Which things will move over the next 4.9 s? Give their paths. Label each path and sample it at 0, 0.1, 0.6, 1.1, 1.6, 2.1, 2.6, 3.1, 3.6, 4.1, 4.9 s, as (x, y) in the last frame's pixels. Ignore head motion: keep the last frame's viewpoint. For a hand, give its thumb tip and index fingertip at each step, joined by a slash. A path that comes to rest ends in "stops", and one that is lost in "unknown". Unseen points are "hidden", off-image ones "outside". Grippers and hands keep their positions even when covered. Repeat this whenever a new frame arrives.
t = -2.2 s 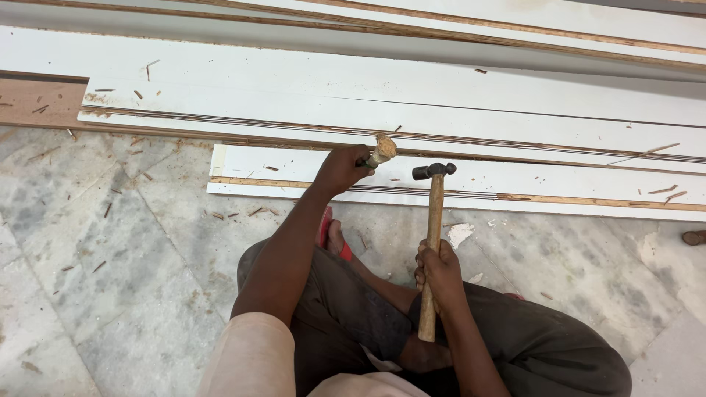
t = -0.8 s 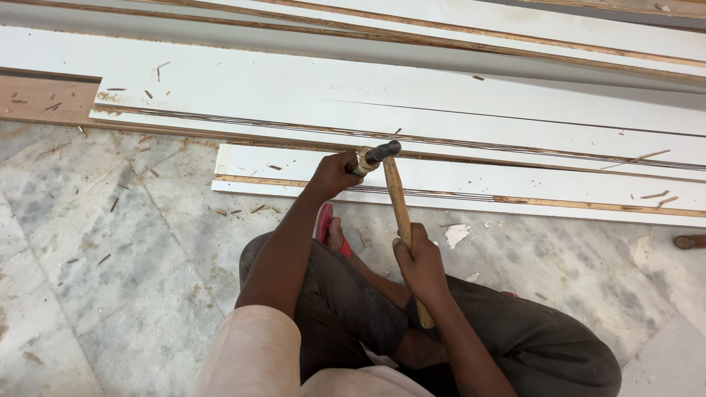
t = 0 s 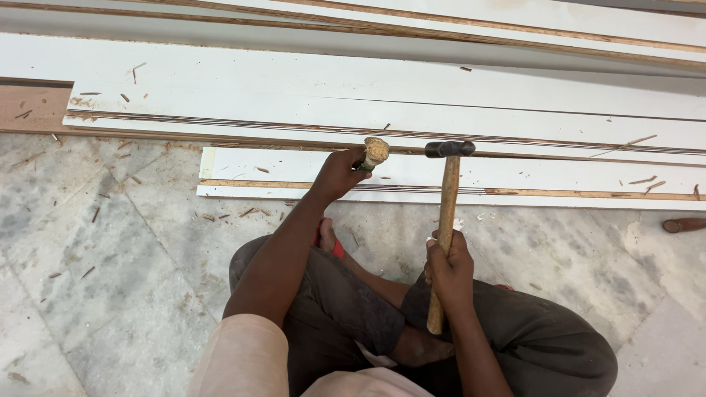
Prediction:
ball-peen hammer with wooden handle: (446, 221) (442, 222) (437, 218) (443, 215) (429, 232) (480, 221) (436, 243) (445, 241) (445, 240) (487, 232) (480, 231)
chisel with mushroomed wooden handle and green band: (362, 165) (361, 165) (367, 168) (368, 169) (362, 174) (363, 166) (361, 183) (353, 156) (374, 178) (380, 196) (372, 187)
left hand: (370, 174)/(369, 160) (370, 174)/(368, 162) (372, 176)/(366, 166) (372, 178)/(367, 166) (370, 180)/(366, 169) (369, 175)/(366, 162) (358, 185)/(361, 180) (363, 164)/(357, 156) (376, 183)/(376, 176) (385, 200)/(390, 198) (375, 187)/(380, 182)
right hand: (431, 242)/(432, 237) (428, 243)/(429, 238) (424, 242)/(425, 235) (431, 236)/(433, 235) (415, 241)/(420, 240) (462, 236)/(463, 236) (423, 251)/(423, 252) (431, 252)/(431, 252) (430, 252)/(431, 252) (463, 250)/(463, 247) (457, 251)/(458, 247)

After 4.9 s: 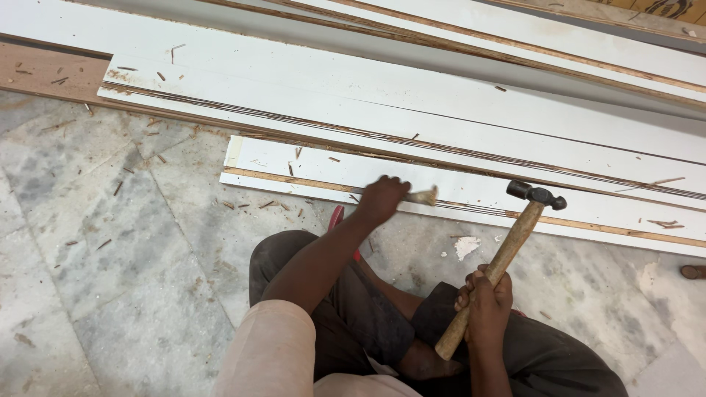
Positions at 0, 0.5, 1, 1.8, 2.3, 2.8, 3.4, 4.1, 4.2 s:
ball-peen hammer with wooden handle: (504, 256) (480, 256) (475, 261) (466, 261) (461, 262) (459, 262) stops
chisel with mushroomed wooden handle and green band: (395, 195) (387, 163) (381, 165) (359, 159) (370, 165) (329, 168) (387, 177) (397, 174) (399, 173)
left hand: (398, 195)/(403, 191) (393, 169)/(385, 163) (389, 167)/(384, 156) (365, 166)/(367, 158) (376, 168)/(377, 162) (331, 172)/(335, 166) (401, 182)/(396, 178) (407, 182)/(397, 178) (409, 181)/(399, 177)
right hand: (479, 272)/(479, 268) (460, 272)/(459, 270) (456, 273)/(456, 273) unknown

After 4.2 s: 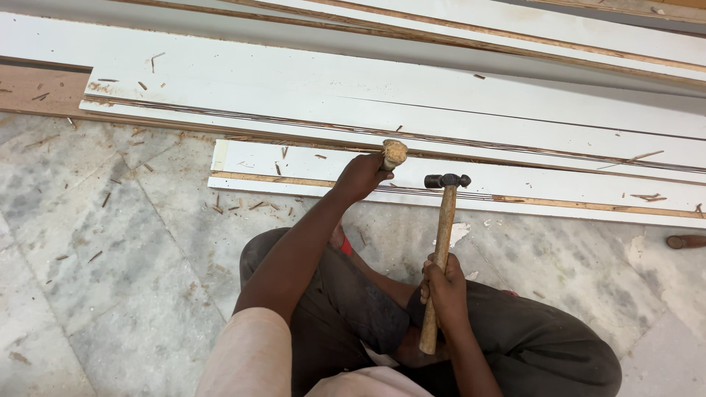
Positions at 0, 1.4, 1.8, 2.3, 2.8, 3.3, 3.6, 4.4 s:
ball-peen hammer with wooden handle: (441, 248) (446, 214) (594, 166) (476, 212) (460, 228) (461, 258) (470, 259) (448, 254)
chisel with mushroomed wooden handle and green band: (383, 168) (390, 173) (388, 171) (383, 172) (394, 178) (371, 191) (373, 166) (382, 173)
left hand: (393, 174)/(383, 171) (398, 180)/(394, 168) (395, 179)/(388, 171) (391, 180)/(384, 173) (399, 186)/(391, 179) (373, 192)/(374, 192) (382, 173)/(372, 167) (392, 180)/(382, 172)
right hand: (427, 262)/(428, 261) (435, 241)/(441, 233) (546, 240)/(551, 229) (464, 239)/(465, 240) (447, 247)/(448, 255) (448, 264)/(445, 274) (457, 263)/(455, 266) (436, 264)/(434, 269)

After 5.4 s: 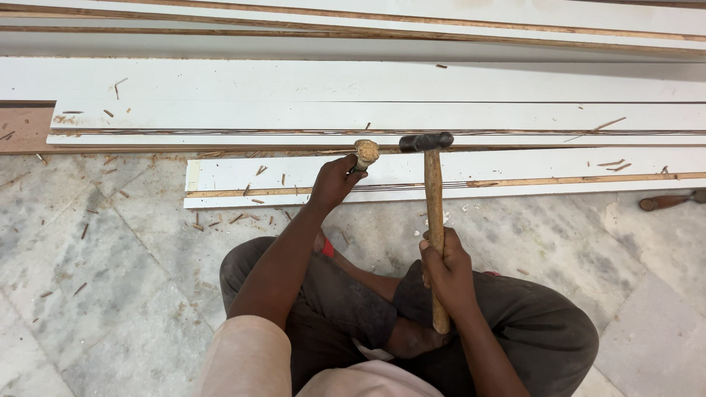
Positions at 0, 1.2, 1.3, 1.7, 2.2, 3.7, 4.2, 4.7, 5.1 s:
ball-peen hammer with wooden handle: (436, 217) (437, 214) (435, 214) (458, 208) (471, 205) (424, 232) (418, 244) (445, 235) (437, 236)
chisel with mushroomed wooden handle and green band: (357, 168) (355, 164) (360, 167) (382, 179) (380, 173) (379, 176) (364, 179) (345, 155) (354, 164)
left hand: (367, 173)/(357, 167) (364, 169)/(356, 164) (367, 175)/(360, 169) (388, 180)/(386, 176) (383, 173)/(383, 172) (381, 176)/(382, 174) (361, 182)/(366, 179) (350, 158)/(343, 152) (360, 168)/(353, 164)
right hand: (423, 242)/(422, 240) (424, 234)/(426, 237) (423, 235)/(424, 236) (442, 232)/(443, 231) (450, 233)/(451, 235) (410, 247)/(414, 253) (407, 253)/(410, 259) (432, 245)/(433, 251) (426, 248)/(426, 253)

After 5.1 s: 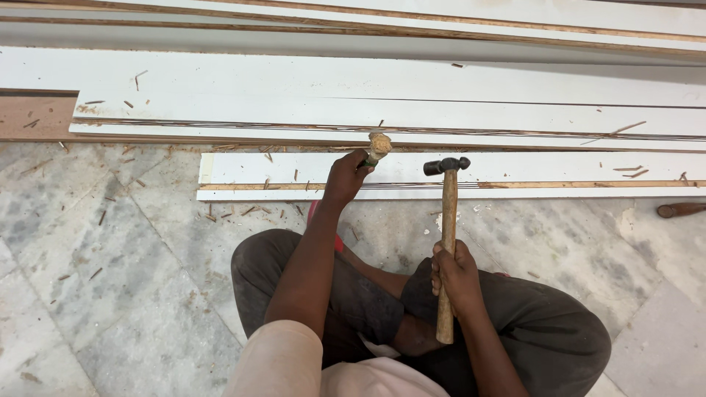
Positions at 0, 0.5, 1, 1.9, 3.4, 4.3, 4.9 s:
ball-peen hammer with wooden handle: (448, 235) (465, 204) (438, 238) (417, 251) (445, 235) (456, 228) (435, 246)
chisel with mushroomed wooden handle and green band: (366, 161) (374, 171) (382, 178) (349, 179) (381, 178) (382, 179) (359, 152)
left hand: (372, 166)/(365, 162) (377, 176)/(373, 170) (388, 182)/(385, 176) (349, 176)/(354, 174) (386, 181)/(385, 175) (383, 186)/(383, 180) (365, 158)/(358, 151)
right hand: (437, 247)/(436, 252) (442, 231)/(445, 231) (425, 252)/(430, 256) (407, 259)/(407, 263) (432, 250)/(432, 253) (438, 246)/(437, 242) (425, 251)/(423, 254)

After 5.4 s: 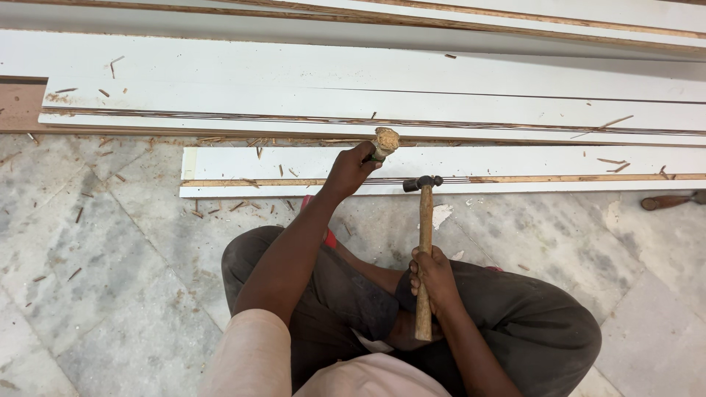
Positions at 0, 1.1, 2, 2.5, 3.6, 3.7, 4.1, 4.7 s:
ball-peen hammer with wooden handle: (425, 245) (426, 244) (521, 161) (473, 199) (466, 239) stops
chisel with mushroomed wooden handle and green band: (373, 157) (373, 156) (366, 157) (372, 163) (389, 189) (393, 193) (353, 146) (376, 162)
left hand: (380, 163)/(372, 156) (379, 162)/(372, 156) (371, 163)/(363, 157) (376, 173)/(368, 166) (391, 189)/(395, 185) (396, 199)/(399, 195) (352, 151)/(352, 138) (381, 166)/(373, 160)
right hand: (415, 251)/(415, 254) (416, 250)/(414, 254) (496, 216)/(502, 206) (457, 226)/(460, 226) (452, 242)/(452, 247) stops

